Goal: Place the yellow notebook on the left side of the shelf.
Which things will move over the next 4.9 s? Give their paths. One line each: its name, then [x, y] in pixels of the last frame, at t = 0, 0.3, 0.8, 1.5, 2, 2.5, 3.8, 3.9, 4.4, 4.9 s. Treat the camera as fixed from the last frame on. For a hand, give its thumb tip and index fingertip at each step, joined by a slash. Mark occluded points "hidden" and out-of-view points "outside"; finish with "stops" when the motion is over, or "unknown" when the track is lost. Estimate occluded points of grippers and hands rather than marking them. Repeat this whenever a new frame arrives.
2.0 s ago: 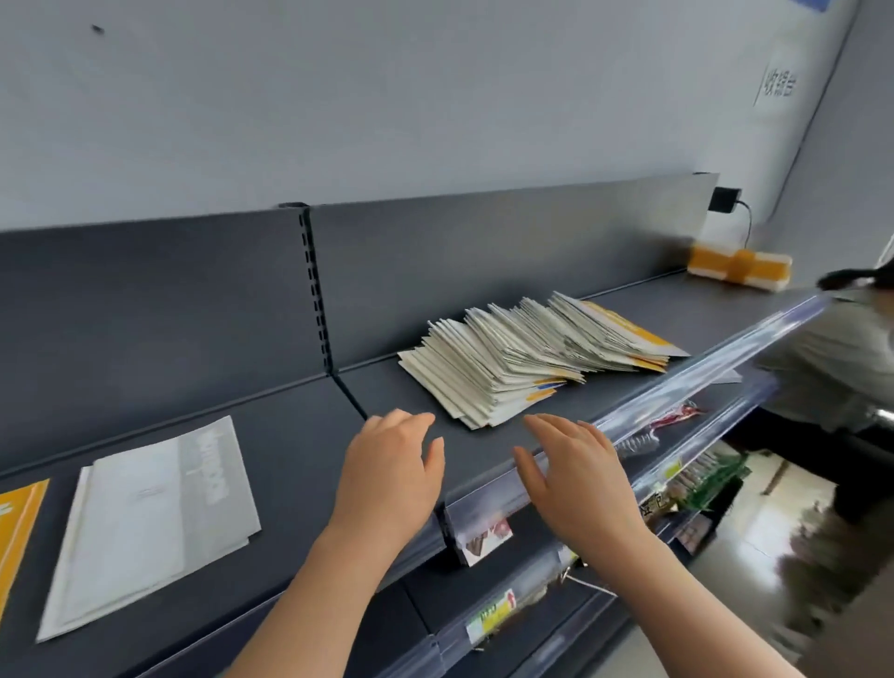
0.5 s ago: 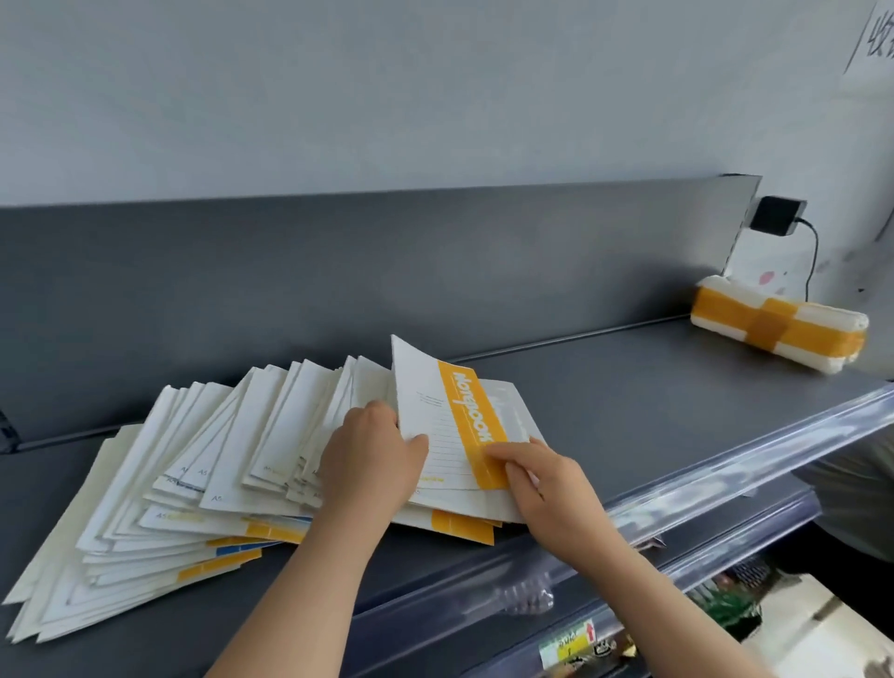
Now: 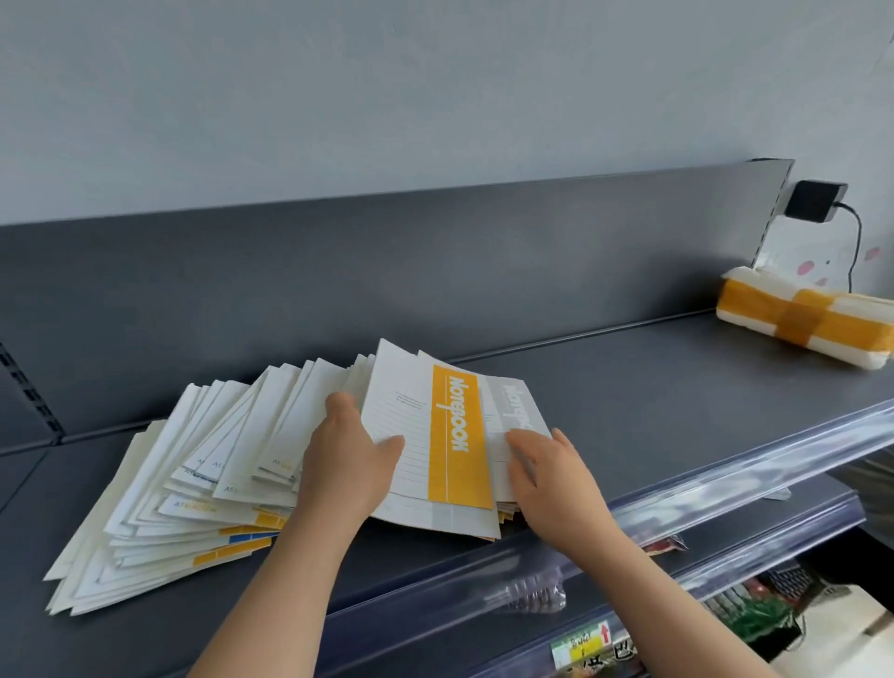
yellow and white notebook: [426, 433] [421, 423] [406, 425] [383, 436] [376, 442] [112, 474] outside outside outside outside
gray and white notebooks: [510, 426] [497, 430] [474, 438] [451, 420] [444, 432] [166, 597] outside outside stops
left hand: [396, 430]/[363, 409] [385, 428]/[366, 416] [371, 433]/[346, 418] [349, 438]/[322, 423] [334, 450]/[307, 433] outside outside outside outside outside
right hand: [522, 453]/[502, 458] [537, 457]/[514, 463] [527, 461]/[512, 483] [467, 452]/[433, 465] [462, 451]/[473, 480] [156, 503]/[229, 425] outside outside outside outside

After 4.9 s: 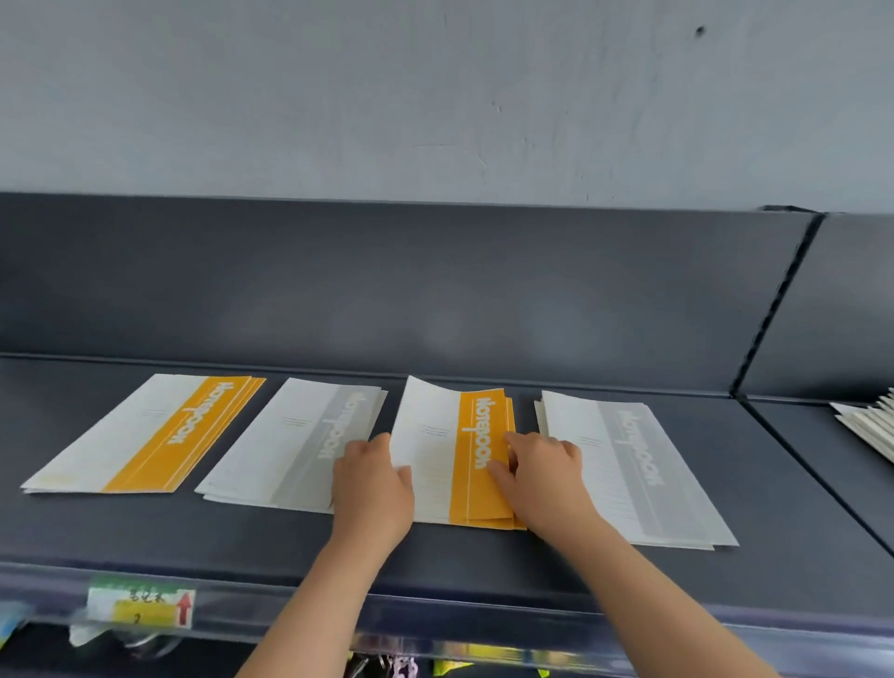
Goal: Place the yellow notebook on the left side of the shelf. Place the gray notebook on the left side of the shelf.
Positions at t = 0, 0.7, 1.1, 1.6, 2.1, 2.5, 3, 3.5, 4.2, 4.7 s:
yellow and white notebooks: outside outside outside outside outside outside outside outside outside [771, 530]
left hand: [402, 458]/[397, 436] [580, 444]/[567, 413] outside outside outside outside outside outside outside [771, 602]/[755, 544]
right hand: [491, 450]/[501, 454] [680, 474]/[684, 458] outside outside outside outside outside outside outside [877, 549]/[838, 511]

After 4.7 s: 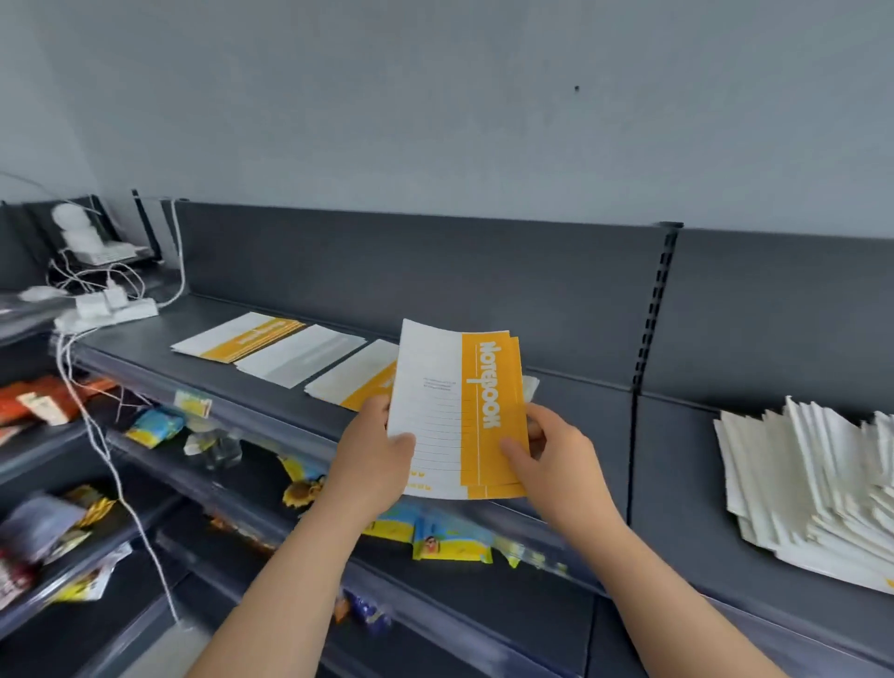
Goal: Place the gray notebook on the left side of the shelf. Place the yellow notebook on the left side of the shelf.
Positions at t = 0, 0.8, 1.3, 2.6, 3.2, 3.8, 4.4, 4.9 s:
yellow and white notebooks: [455, 412] [260, 342] [221, 320] stops
left hand: [405, 427]/[413, 400] [225, 360]/[249, 339] [196, 339]/[218, 324] [253, 323]/[270, 312] [391, 377]/[413, 362] [694, 465]/[710, 465] outside outside
right hand: [504, 432]/[501, 411] [300, 354]/[303, 350] [256, 331]/[262, 335] [294, 347]/[308, 347] [445, 427]/[473, 412] [845, 601]/[883, 577] outside outside

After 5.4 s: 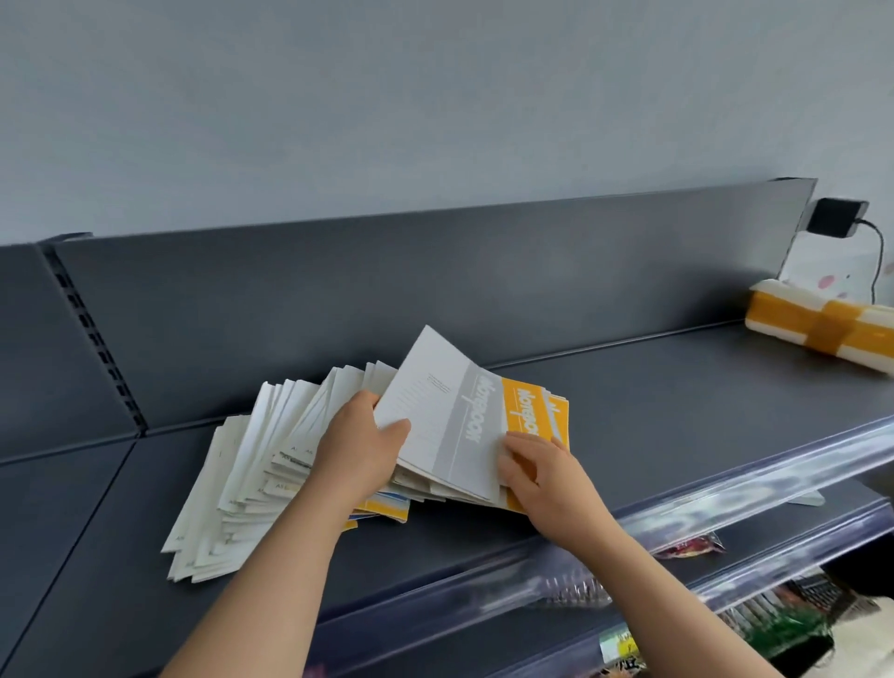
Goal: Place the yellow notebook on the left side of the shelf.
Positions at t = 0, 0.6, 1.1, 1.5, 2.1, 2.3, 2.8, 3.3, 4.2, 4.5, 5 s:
gray and white notebooks: [444, 417] [266, 417] outside outside outside outside outside outside stops
left hand: [404, 414]/[396, 409] [191, 464]/[199, 448] outside outside outside outside outside outside outside outside [217, 469]/[248, 459]
right hand: [503, 451]/[500, 467] [318, 444]/[327, 396] outside outside outside outside outside outside outside outside/[119, 621] [370, 519]/[381, 512]

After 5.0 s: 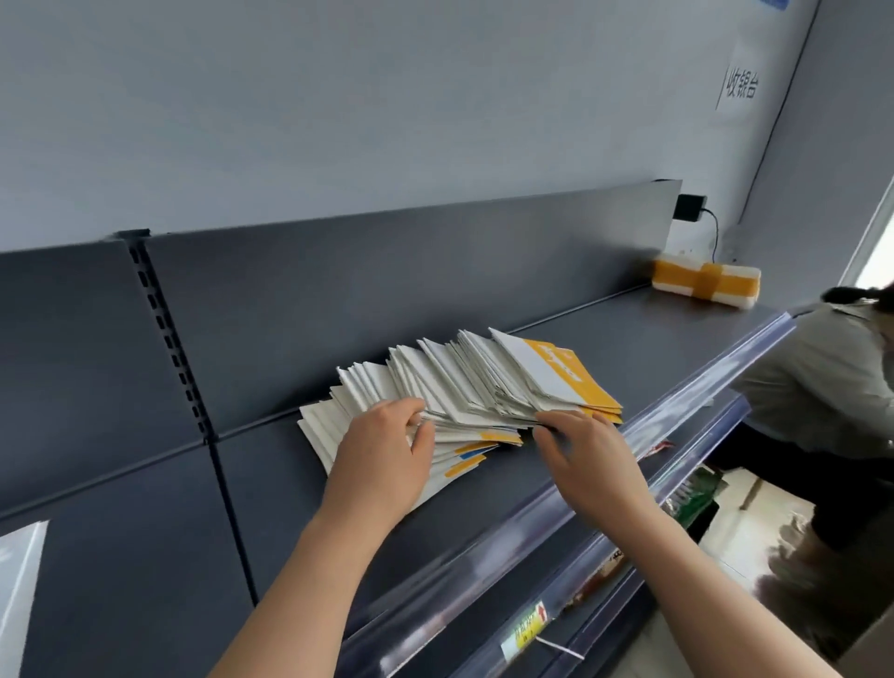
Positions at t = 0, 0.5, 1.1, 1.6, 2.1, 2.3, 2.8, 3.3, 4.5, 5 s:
yellow and white notebook: [545, 369] [544, 367] [513, 360] [495, 365] [415, 381] [331, 420] outside outside outside outside
gray and white notebook: hidden hidden [560, 359] [557, 364] [492, 356] [418, 382] [9, 645] outside outside outside
left hand: [424, 411]/[430, 405] [505, 367]/[504, 378] [492, 361]/[487, 363] [489, 361]/[480, 355] [409, 400]/[405, 385] [315, 457]/[308, 439] outside outside outside outside
right hand: [542, 426]/[535, 426] [587, 381]/[587, 401] [581, 379]/[584, 391] [569, 379]/[560, 387] [494, 370]/[479, 348] [421, 399]/[404, 377] [18, 671]/outside outside outside outside

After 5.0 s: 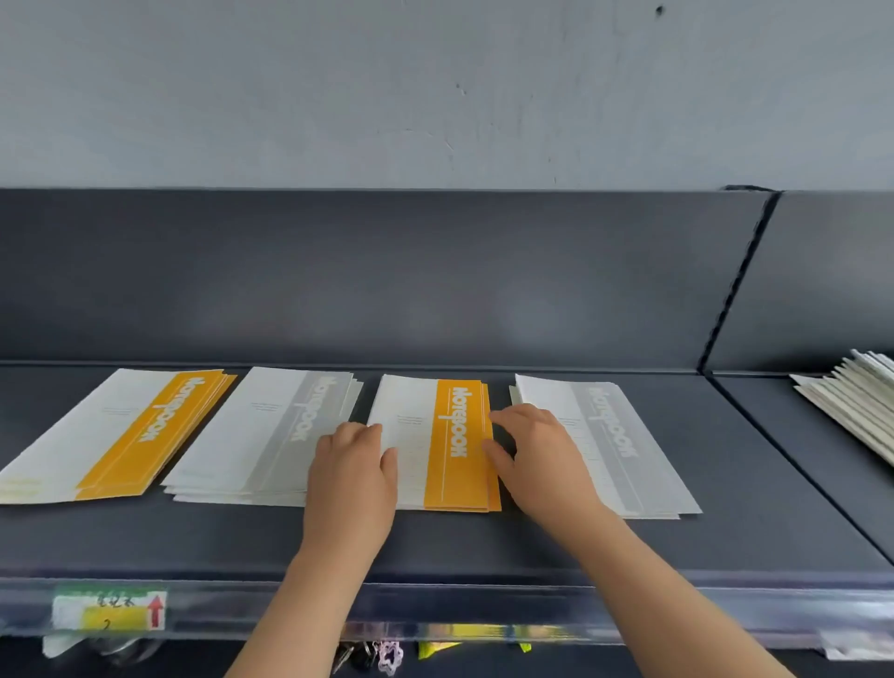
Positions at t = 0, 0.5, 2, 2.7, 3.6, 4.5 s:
yellow and white notebooks: outside outside outside outside outside [480, 516]
left hand: [391, 438]/[380, 414] [616, 432]/[600, 398] outside outside outside [453, 611]/[440, 556]
right hand: [483, 431]/[487, 402] [732, 463]/[726, 428] outside outside outside [599, 535]/[579, 503]

